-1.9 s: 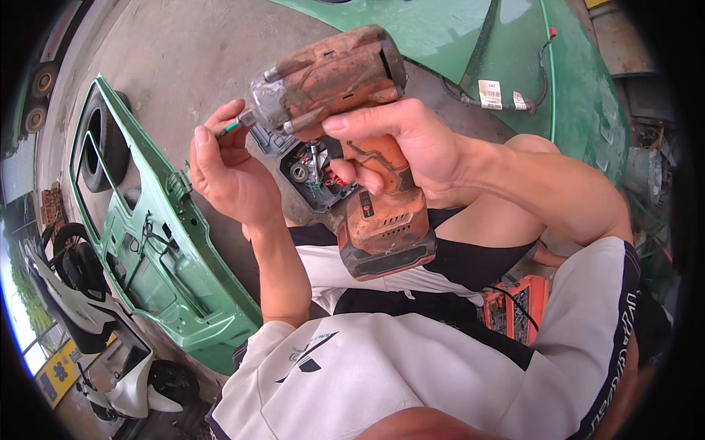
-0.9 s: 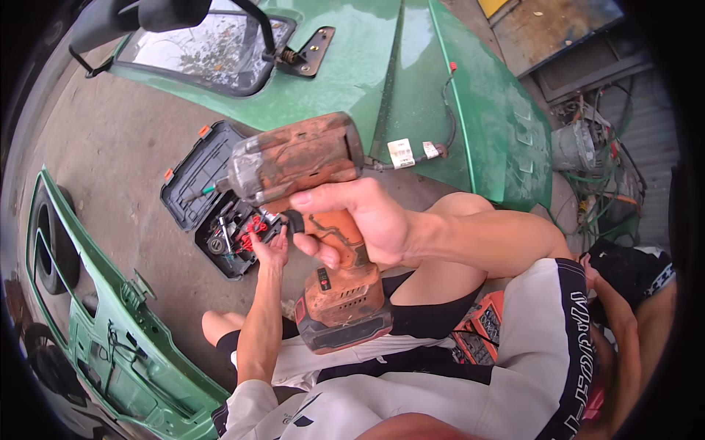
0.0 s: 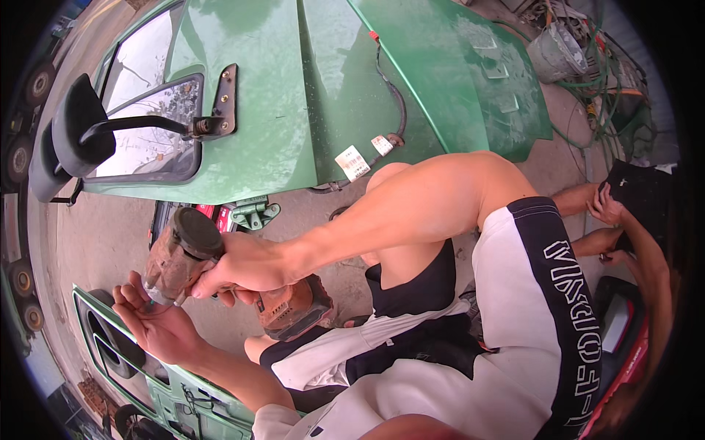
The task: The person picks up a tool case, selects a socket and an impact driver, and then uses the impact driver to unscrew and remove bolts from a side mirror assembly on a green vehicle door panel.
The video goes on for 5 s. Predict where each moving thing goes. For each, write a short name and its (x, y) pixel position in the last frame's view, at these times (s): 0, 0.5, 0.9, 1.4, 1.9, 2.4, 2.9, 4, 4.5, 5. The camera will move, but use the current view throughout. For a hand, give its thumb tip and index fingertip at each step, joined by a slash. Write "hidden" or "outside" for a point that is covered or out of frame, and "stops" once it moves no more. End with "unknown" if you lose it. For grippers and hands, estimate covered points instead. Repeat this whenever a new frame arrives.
orange cordless impact driver: (226, 273) (236, 255) (230, 331) hidden hidden hidden hidden hidden (177, 198) (245, 168)
left hand: (121, 313)/(119, 285) (112, 253)/(123, 238) (78, 257)/(104, 248) unknown
right hand: (203, 292)/(209, 293) (202, 242)/(197, 264) (200, 291)/(182, 323) unknown

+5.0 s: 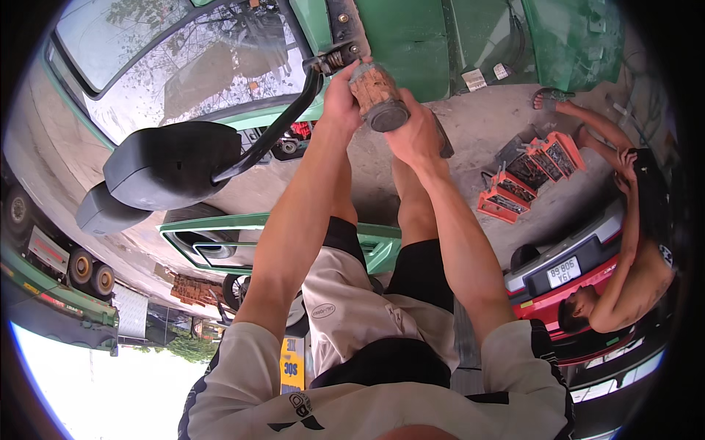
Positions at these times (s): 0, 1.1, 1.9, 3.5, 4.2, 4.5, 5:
orange cordless impact driver: (384, 101) (391, 87) (381, 89) (384, 87) (390, 87) (393, 97) (415, 127)
brass-colored bolt: hidden (357, 51) (357, 51) (357, 51) (357, 51) (357, 51) (385, 77)
left hand: (357, 63)/(371, 61) (339, 70)/(371, 65) (358, 56)/(387, 59) (336, 70)/(372, 56) (336, 66)/(361, 56) (343, 68)/(363, 59) (371, 65)/(379, 73)
right hand: (385, 119)/(396, 94) (404, 107)/(400, 69) (381, 99)/(362, 44) (381, 97)/(363, 45) (386, 94)/(364, 42) (389, 113)/(374, 57) (410, 143)/(408, 85)

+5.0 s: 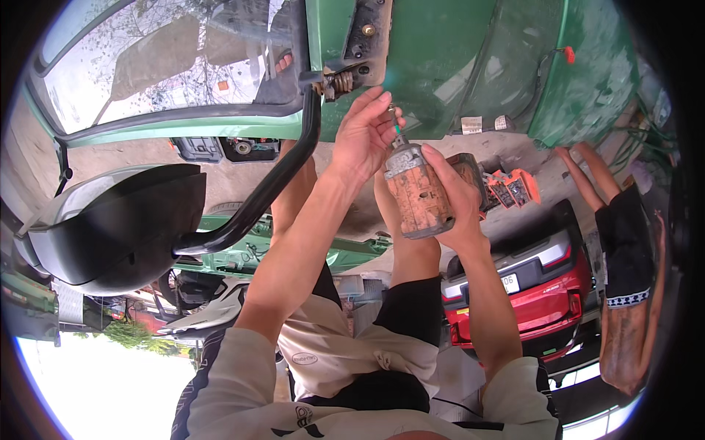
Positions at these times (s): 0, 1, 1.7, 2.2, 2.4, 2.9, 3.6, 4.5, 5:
orange cordless impact driver: (422, 191) (446, 117) (414, 96) (421, 79) (416, 86) (416, 79) (416, 81) (407, 87) (408, 88)
left hand: (380, 94)/(385, 104) (385, 64)/(406, 49) (367, 46)/(395, 38) (374, 56)/(402, 44) (367, 51)/(404, 48) (367, 36)/(395, 25) (365, 37)/(395, 25) (364, 39)/(387, 33) (367, 36)/(393, 24)
right hand: (410, 203)/(429, 144) (431, 140)/(441, 63) (406, 107)/(403, 35) (419, 89)/(395, 15) (423, 97)/(385, 25) (407, 95)/(394, 20) (411, 99)/(399, 24) (399, 103)/(394, 22) (399, 106)/(395, 25)

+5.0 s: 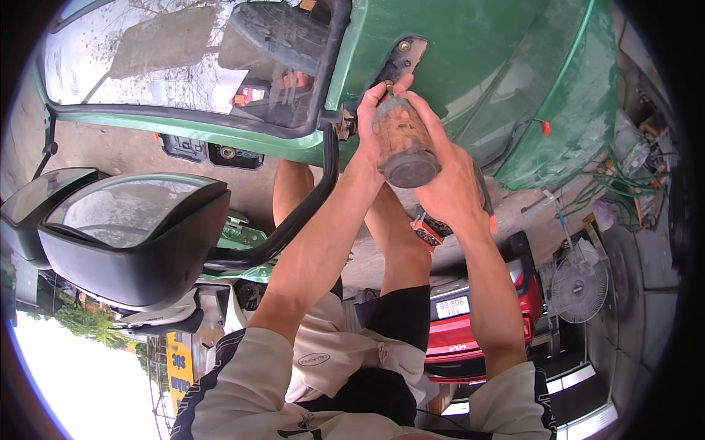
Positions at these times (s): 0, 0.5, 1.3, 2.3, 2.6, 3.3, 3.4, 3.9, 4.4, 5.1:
orange cordless impact driver: (410, 143) (418, 170) (457, 202) (434, 132) (435, 119) (456, 104) (458, 104) (471, 88) stops
brass-colored bolt: (389, 85) (398, 104) (423, 125) hidden hidden hidden hidden hidden hidden hidden
left hand: (381, 83)/(407, 79) (393, 96)/(408, 102) (414, 106)/(427, 118) (400, 68)/(427, 72) (399, 61)/(423, 62) (405, 70)/(422, 69) (407, 66)/(428, 65) (393, 69)/(438, 61) (402, 72)/(440, 67) (394, 71)/(410, 59)
right hand: (403, 161)/(418, 94) (407, 184)/(426, 118) (463, 199)/(448, 175) (434, 152)/(436, 85) (434, 130)/(439, 67) (455, 108)/(426, 43) (465, 108)/(420, 49) (486, 100)/(416, 47) (485, 110)/(414, 49) (484, 111)/(415, 46)

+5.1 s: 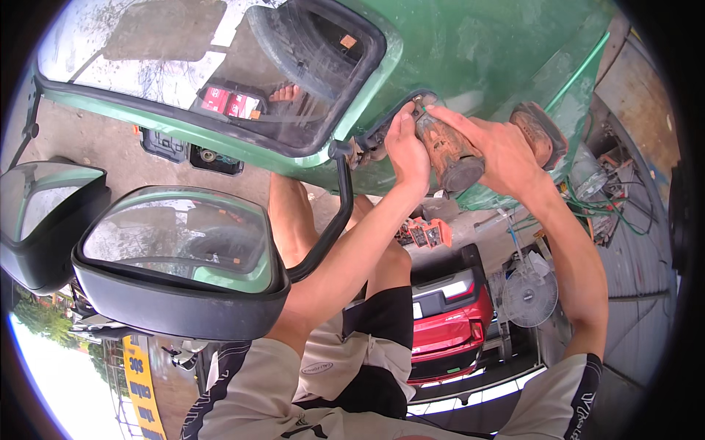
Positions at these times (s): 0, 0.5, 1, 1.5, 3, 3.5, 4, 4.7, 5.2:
orange cordless impact driver: (465, 146) (461, 151) (457, 151) (456, 154) (455, 171) (444, 225) (439, 322) (392, 426) (402, 432)
brass-colored bolt: (418, 99) (418, 99) (418, 99) (418, 99) (421, 105) (437, 152) (404, 305) (365, 439) outside
left hand: (402, 114)/(415, 103) (404, 112)/(418, 102) (404, 109)/(415, 101) (401, 110)/(411, 100) (403, 105)/(414, 108) (439, 127)/(438, 148) (391, 275)/(403, 283) outside/(378, 439) outside
right hand: (473, 163)/(435, 108) (464, 164)/(437, 107) (454, 167)/(440, 108) (457, 167)/(439, 113) (451, 186)/(445, 131) (435, 233)/(455, 194) (418, 329)/(438, 308) (373, 429)/(393, 435) (405, 436)/(405, 432)

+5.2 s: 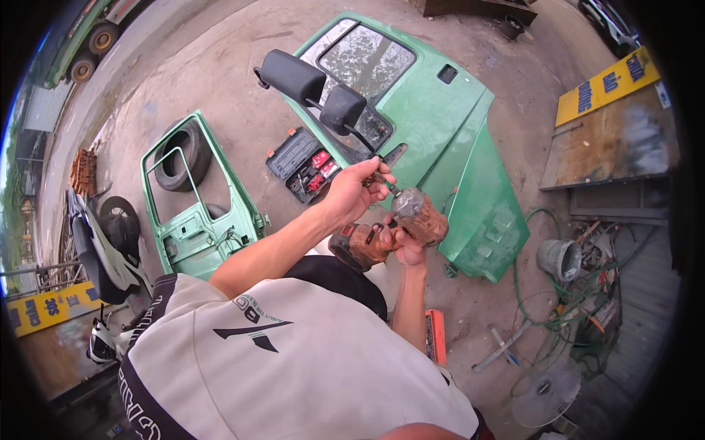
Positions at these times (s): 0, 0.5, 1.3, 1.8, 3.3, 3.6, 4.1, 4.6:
orange cordless impact driver: (394, 229) (408, 212) (417, 221) (419, 220) (322, 209) (313, 201) (250, 156) (210, 66)
brass-colored bolt: (377, 177) (354, 211) (327, 251) hidden hidden hidden hidden hidden
left hand: (372, 159)/(384, 170) (296, 239)/(305, 242) (323, 233)/(329, 231) (319, 221)/(322, 230) (284, 178)/(285, 176) (280, 179)/(275, 176) (244, 211)/(248, 214) (195, 204)/(200, 206)
right hand: (399, 234)/(396, 209) (441, 196)/(416, 185) (449, 201)/(423, 191) (450, 211)/(424, 197) (345, 195)/(342, 187) (333, 190)/(327, 188) (267, 145)/(255, 149) (219, 52)/(207, 59)

